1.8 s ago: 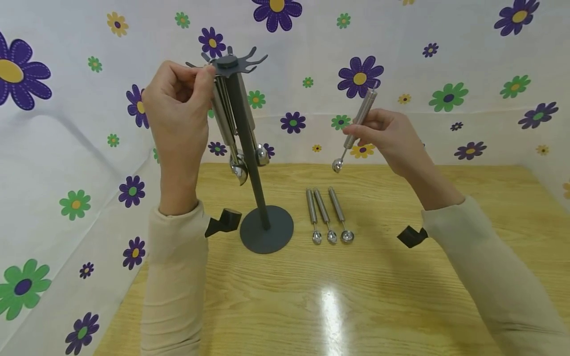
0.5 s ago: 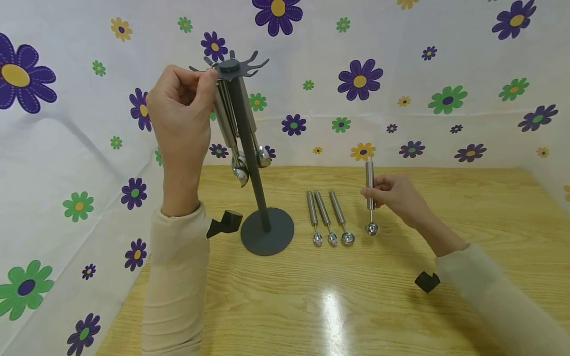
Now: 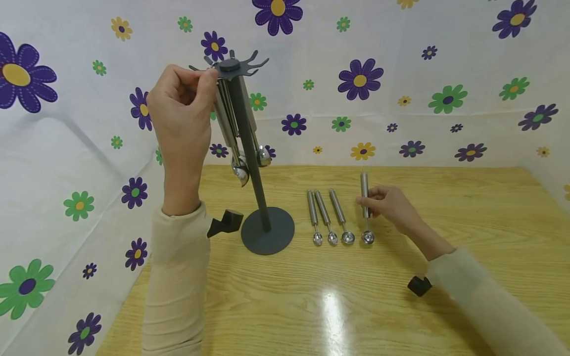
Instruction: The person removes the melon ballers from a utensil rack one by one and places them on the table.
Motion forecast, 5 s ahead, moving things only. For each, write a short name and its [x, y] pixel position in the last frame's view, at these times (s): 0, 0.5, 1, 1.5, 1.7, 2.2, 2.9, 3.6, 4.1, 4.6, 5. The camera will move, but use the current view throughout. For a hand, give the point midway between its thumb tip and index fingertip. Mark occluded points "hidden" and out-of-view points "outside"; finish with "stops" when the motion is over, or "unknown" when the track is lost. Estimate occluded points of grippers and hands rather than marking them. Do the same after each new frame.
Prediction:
right hand: [359, 199] [356, 202] [354, 204] [352, 207] [352, 207] [350, 208] [343, 183] [317, 162] [306, 151] [297, 141] [291, 137]

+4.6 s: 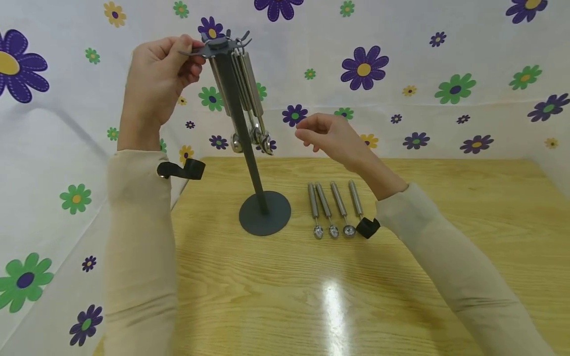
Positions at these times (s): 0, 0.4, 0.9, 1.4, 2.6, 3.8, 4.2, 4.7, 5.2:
large steel scoop with hanging loop: [256, 103] [256, 103] [256, 103] [257, 105] [356, 122] [402, 181] [396, 190] [388, 196] [384, 196]
left hand: [201, 49] [179, 43] [195, 53] [199, 53] [196, 51] [192, 53] stops
right hand: [298, 134] [292, 129] [273, 107] [255, 99] [340, 117] [392, 167] [389, 178] [382, 180] [378, 181]

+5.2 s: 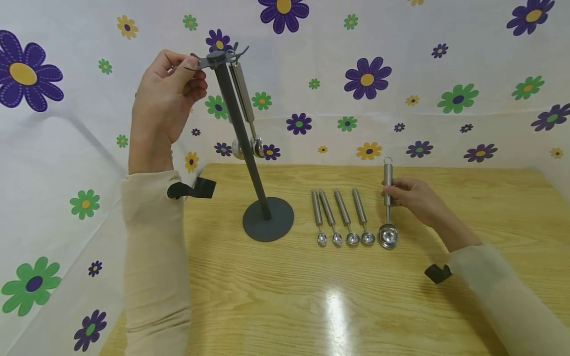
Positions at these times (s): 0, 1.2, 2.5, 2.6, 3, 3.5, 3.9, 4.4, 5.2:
large steel scoop with hanging loop: [248, 110] [248, 110] [248, 110] [248, 110] [248, 110] [248, 110] [248, 110] [252, 109] [257, 116]
right hand: [382, 188] [377, 198] [376, 185] [369, 179] [327, 158] [295, 128] [277, 115] [258, 108] [251, 104]

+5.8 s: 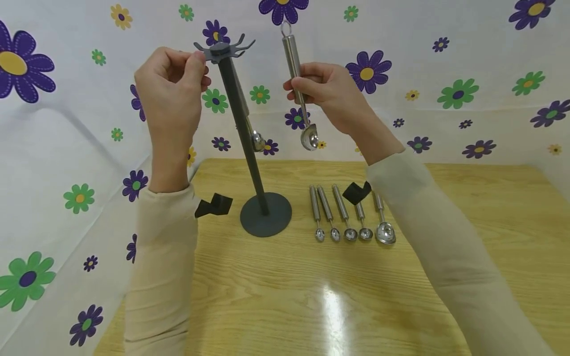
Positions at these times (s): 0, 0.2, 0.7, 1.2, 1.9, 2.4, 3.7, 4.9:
large steel scoop with hanging loop: [298, 89] [319, 98] [368, 126] [400, 158] [408, 189] [411, 199] [405, 207] [405, 211]
right hand: [292, 84] [312, 91] [359, 117] [391, 144] [399, 175] [404, 183] [397, 191] [396, 186]

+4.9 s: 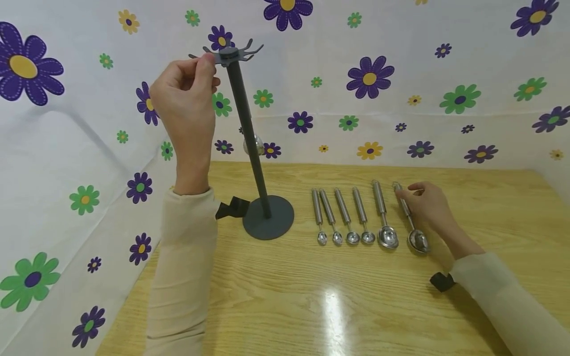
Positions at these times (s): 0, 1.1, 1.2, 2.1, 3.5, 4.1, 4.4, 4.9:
large steel scoop with hanging loop: [250, 124] [250, 124] [250, 124] [250, 124] [266, 110] [303, 104] [344, 120] [403, 155]
left hand: [215, 61] [213, 60] [211, 60] [205, 57] [210, 53] stops
right hand: [398, 190] [309, 141] [304, 138] [298, 133] [261, 95] [299, 94] [333, 110] [389, 143]

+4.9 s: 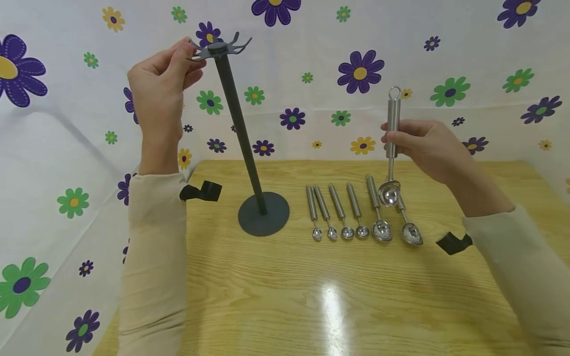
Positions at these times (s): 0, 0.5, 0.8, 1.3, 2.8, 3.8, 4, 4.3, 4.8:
large steel scoop with hanging loop: [392, 149] [424, 171] [430, 180] [437, 190] [433, 204] [426, 207] [425, 206] [424, 208] [422, 209]
right hand: [380, 137] [412, 158] [418, 166] [425, 176] [423, 187] [416, 191] [416, 192] [415, 193] [411, 195]

